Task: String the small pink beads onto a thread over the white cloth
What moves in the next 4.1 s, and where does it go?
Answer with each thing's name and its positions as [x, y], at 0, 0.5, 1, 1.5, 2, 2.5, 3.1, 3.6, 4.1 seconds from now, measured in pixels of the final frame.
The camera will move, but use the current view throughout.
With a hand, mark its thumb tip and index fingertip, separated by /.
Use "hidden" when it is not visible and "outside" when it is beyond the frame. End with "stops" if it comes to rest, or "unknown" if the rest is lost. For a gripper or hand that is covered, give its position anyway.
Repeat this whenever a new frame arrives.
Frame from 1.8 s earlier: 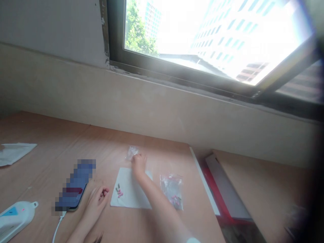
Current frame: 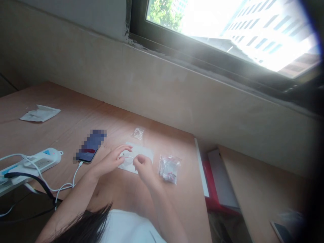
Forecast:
small clear zip bag: [128, 159] [116, 161] [119, 161] [117, 161] stops
left hand: [125, 158]/[134, 152] [116, 165]/[118, 153] [119, 165]/[122, 156] [117, 165]/[121, 156] [115, 163]/[117, 153] [117, 163]/[119, 153] [117, 165]/[119, 155] [119, 163]/[121, 155] [118, 163]/[118, 153]
right hand: [136, 162]/[136, 166] [126, 160]/[127, 159] [126, 158]/[125, 155] [126, 160]/[124, 162] [124, 154]/[124, 154] [126, 158]/[125, 158] [125, 160]/[124, 160] [122, 157]/[122, 158] [126, 159]/[124, 161]

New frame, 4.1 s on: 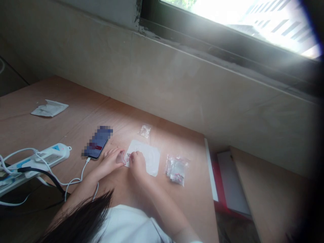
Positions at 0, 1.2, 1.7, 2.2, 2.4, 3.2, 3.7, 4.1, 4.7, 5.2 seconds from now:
small clear zip bag: [123, 159] [129, 155] [122, 150] [126, 152] [129, 153] [134, 157] [138, 159] [140, 160] [144, 160] [140, 164]
small pink beads: hidden [124, 160] [114, 158] [118, 159] [121, 159] [125, 164] [132, 166] hidden hidden hidden
left hand: [125, 161]/[125, 152] [120, 155]/[125, 155] [112, 153]/[114, 151] [115, 155]/[119, 152] [119, 156]/[121, 153] [124, 161]/[127, 159] [131, 163]/[133, 160] [136, 164]/[136, 157] [139, 168]/[138, 166] [135, 171]/[137, 171]
right hand: [133, 158]/[131, 159] [140, 154]/[138, 153] [129, 161]/[129, 161] [136, 159]/[135, 160] [143, 158]/[141, 158] [147, 156]/[145, 155] [149, 160]/[144, 160] [151, 164]/[145, 162] [154, 156]/[152, 158] [150, 159]/[148, 160]

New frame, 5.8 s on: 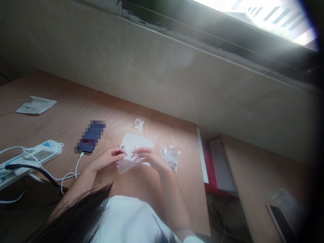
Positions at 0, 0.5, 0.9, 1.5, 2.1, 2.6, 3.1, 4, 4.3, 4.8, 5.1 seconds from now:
small clear zip bag: [127, 162] [127, 153] [127, 153] [127, 153] [128, 155] [130, 155] [127, 151] [132, 148] [134, 151] stops
left hand: [127, 156]/[128, 156] [121, 152]/[122, 145] [122, 149]/[123, 146] [122, 146]/[126, 148] [125, 149]/[126, 149] [126, 152]/[127, 146] [124, 150]/[124, 146] [124, 143]/[123, 142] [130, 153]/[129, 150] [131, 147]/[130, 151] [131, 149]/[133, 151]
right hand: [140, 156]/[135, 153] [136, 156]/[133, 150] [135, 155]/[132, 149] [134, 155]/[131, 149] [133, 154]/[130, 150] [133, 156]/[129, 154] [134, 149]/[133, 151] [140, 150]/[144, 142] [144, 147]/[144, 148] [142, 150]/[140, 152] [143, 150]/[143, 154]

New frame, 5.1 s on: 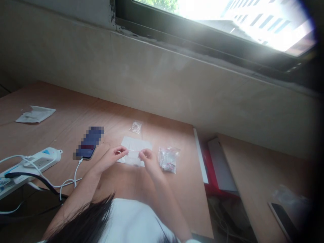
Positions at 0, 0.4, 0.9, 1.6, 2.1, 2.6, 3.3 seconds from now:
small clear zip bag: [132, 157] [129, 156] [129, 158] [168, 158] stops
small clear zip bag: [136, 127] [136, 127] [136, 127] [136, 127] [136, 127] [136, 127] [128, 147]
left hand: [129, 152]/[130, 154] [129, 151]/[128, 154] [131, 153]/[132, 158] [112, 146]/[114, 147] [113, 150]/[114, 153] [115, 151]/[116, 154] [122, 148]/[124, 148]
right hand: [141, 152]/[141, 156] [136, 153]/[135, 156] [135, 154]/[133, 155] [171, 154]/[172, 155] [146, 137]/[145, 130] [142, 134]/[138, 133] [138, 145]/[138, 149]

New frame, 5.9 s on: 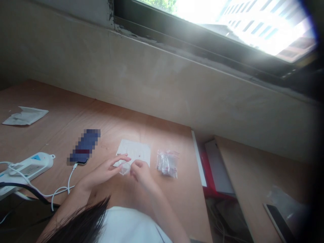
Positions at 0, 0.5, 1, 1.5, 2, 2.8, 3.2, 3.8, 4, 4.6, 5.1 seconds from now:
small clear zip bag: [125, 167] [118, 160] [117, 161] [110, 159] [111, 159] [110, 159] [113, 158] [122, 163] [123, 163] [128, 165] [130, 165]
left hand: [124, 169]/[130, 162] [124, 165]/[122, 153] [121, 164]/[121, 155] [112, 163]/[111, 152] [113, 161]/[113, 152] [113, 161]/[112, 152] [117, 161]/[116, 152] [122, 155]/[123, 153] [124, 156]/[123, 156] [127, 158]/[128, 162] [128, 158]/[128, 162]
right hand: [133, 169]/[133, 173] [140, 156]/[140, 155] [125, 156]/[125, 155] [122, 154]/[121, 154] [118, 154]/[117, 153] [118, 159]/[117, 158] [119, 155]/[118, 154] [132, 160]/[130, 158] [135, 159]/[134, 159] [135, 159]/[134, 161] [134, 159]/[136, 162]

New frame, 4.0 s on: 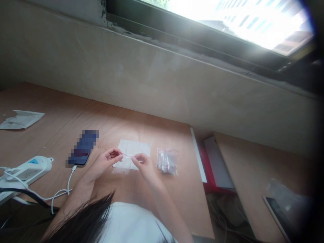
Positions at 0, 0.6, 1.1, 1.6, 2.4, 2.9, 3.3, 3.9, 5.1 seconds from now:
small clear zip bag: [123, 163] [127, 164] [129, 165] [138, 164] [167, 159] stops
left hand: [123, 156]/[122, 156] [126, 158]/[127, 161] [128, 158]/[128, 162] [127, 154]/[128, 156] [120, 157]/[120, 158] stops
right hand: [134, 158]/[133, 158] [134, 159]/[133, 161] [133, 158]/[135, 161] [144, 160]/[142, 163] [172, 157]/[173, 155] [153, 163]/[150, 167] stops

